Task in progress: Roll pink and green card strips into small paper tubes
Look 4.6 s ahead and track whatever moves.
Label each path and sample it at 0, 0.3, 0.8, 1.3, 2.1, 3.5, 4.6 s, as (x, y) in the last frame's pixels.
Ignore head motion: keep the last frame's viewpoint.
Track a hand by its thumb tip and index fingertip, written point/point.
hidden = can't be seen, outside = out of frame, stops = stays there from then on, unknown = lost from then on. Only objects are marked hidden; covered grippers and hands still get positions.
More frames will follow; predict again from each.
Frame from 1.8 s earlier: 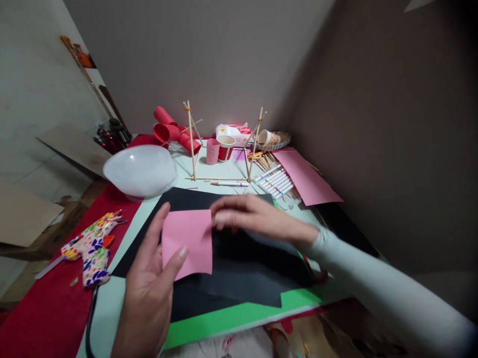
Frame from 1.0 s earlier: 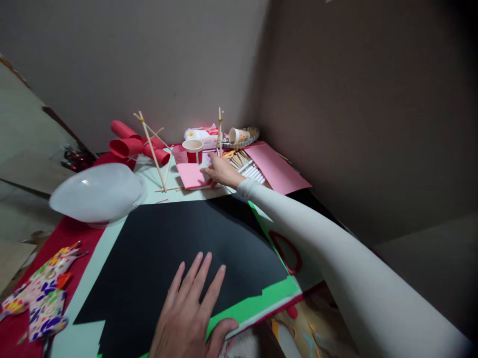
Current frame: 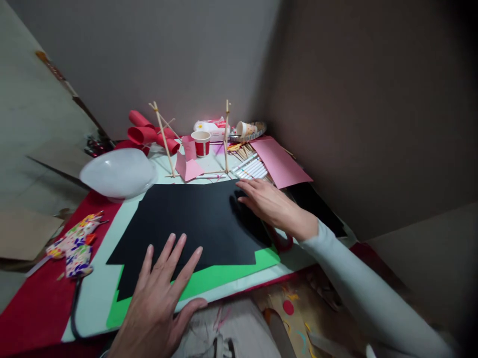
large black card sheet: (190, 224) (185, 228) (183, 235) (188, 227) (189, 223) stops
left hand: (202, 290)/(203, 250) (188, 287)/(187, 250) (179, 271)/(185, 241) (175, 272)/(149, 236) (157, 269)/(144, 239) (161, 216)/(162, 208) (160, 218)/(161, 214)
right hand: (242, 199)/(238, 192) (199, 196)/(200, 188) (201, 199)/(192, 183) (196, 185)/(191, 189) (198, 182)/(208, 187) (231, 202)/(216, 196) (226, 216)/(214, 209)

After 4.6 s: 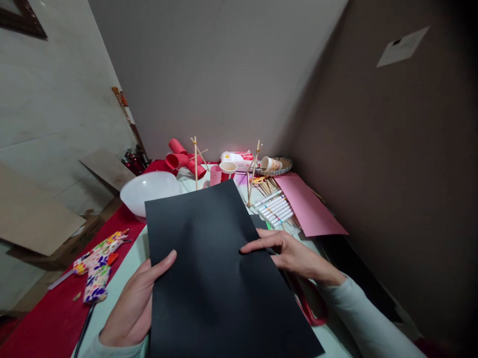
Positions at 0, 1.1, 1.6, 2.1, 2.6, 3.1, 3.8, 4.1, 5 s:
large black card sheet: (220, 273) (224, 309) (216, 280) (215, 265) (214, 272) (213, 282) (212, 289) (212, 282) (215, 249)
left hand: (183, 252)/(181, 242) (149, 345)/(193, 316) (170, 297)/(162, 320) (181, 276)/(161, 252) (168, 285)/(167, 265) (164, 306)/(165, 281) (160, 324)/(168, 292) (191, 349)/(200, 296) (192, 228)/(186, 225)
right hand: (252, 265)/(239, 253) (281, 300)/(252, 276) (262, 310)/(260, 303) (255, 271)/(261, 265) (256, 284)/(248, 257) (261, 314)/(257, 281) outside/(226, 311) (249, 336)/(226, 304) (230, 234)/(229, 229)

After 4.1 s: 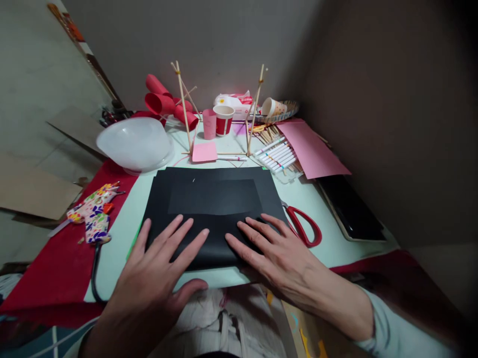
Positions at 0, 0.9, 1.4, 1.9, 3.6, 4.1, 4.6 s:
large black card sheet: (213, 221) (214, 196) (212, 209) (207, 224) (207, 194) (237, 200) (216, 213)
left hand: (198, 270)/(202, 232) (186, 175)/(181, 176) (189, 185)/(186, 188) (176, 197)/(173, 196) unknown
right hand: (250, 258)/(227, 237) (228, 179)/(227, 177) (225, 200)/(231, 188) (226, 220)/(227, 200) (293, 144)/(272, 133) (290, 153)/(266, 158) (276, 165)/(262, 151)

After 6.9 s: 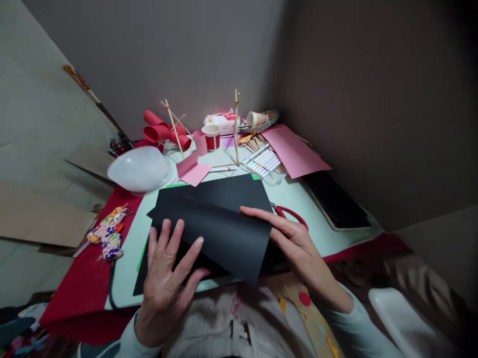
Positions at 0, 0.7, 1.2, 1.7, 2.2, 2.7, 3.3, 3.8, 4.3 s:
large black card sheet: (213, 235) (212, 240) (214, 249) (195, 245) (208, 250) (209, 260) (209, 267) (203, 261) (208, 234)
left hand: (195, 259)/(200, 239) (158, 237)/(180, 228) (178, 234)/(194, 219) (157, 245)/(167, 224) (194, 216)/(188, 180) (224, 236)/(219, 210) (215, 233)/(211, 210) (187, 219)/(193, 211) (198, 183)/(189, 190)
right hand: (264, 226)/(243, 212) (275, 241)/(250, 220) (246, 246)/(228, 217) (235, 264)/(210, 248) (233, 269)/(209, 250) (234, 274)/(212, 261) (227, 244)/(212, 223) (210, 224)/(211, 213) (213, 189)/(206, 184)

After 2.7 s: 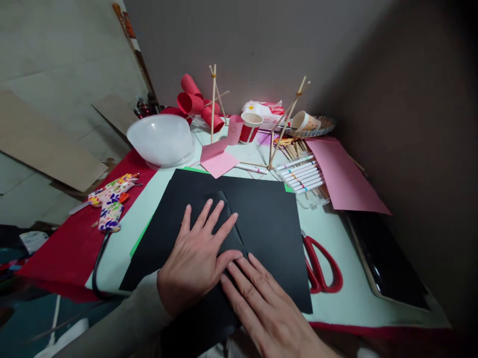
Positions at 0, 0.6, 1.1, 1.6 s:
large black card sheet: (213, 273) (210, 281) (204, 268) (221, 243)
left hand: (236, 249)/(238, 216) (226, 242)/(228, 213) (198, 213)/(206, 205) (229, 181)/(213, 184)
right hand: (241, 308)/(217, 278) (238, 261)/(227, 230) (224, 231)/(228, 216) (244, 194)/(235, 183)

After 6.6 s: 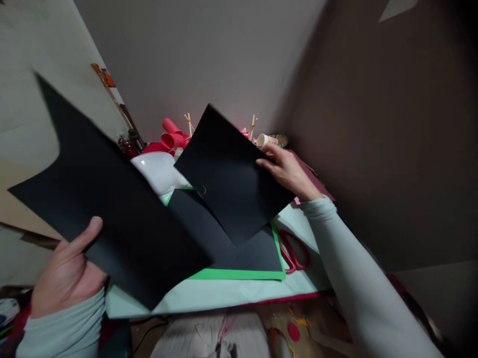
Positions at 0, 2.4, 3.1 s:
large black card sheet: (112, 204) (165, 264) (196, 321)
small black card sheet: (233, 177) (209, 235) hidden
black card sheet: (224, 247) (296, 119) (200, 227)
green card sheet: (235, 274) (287, 204) (211, 280)
left hand: (109, 220)/(106, 204) (154, 234)/(147, 224) (161, 227)/(159, 217)
right hand: (257, 163)/(256, 158) (344, 137)/(353, 136) (228, 212)/(236, 204)

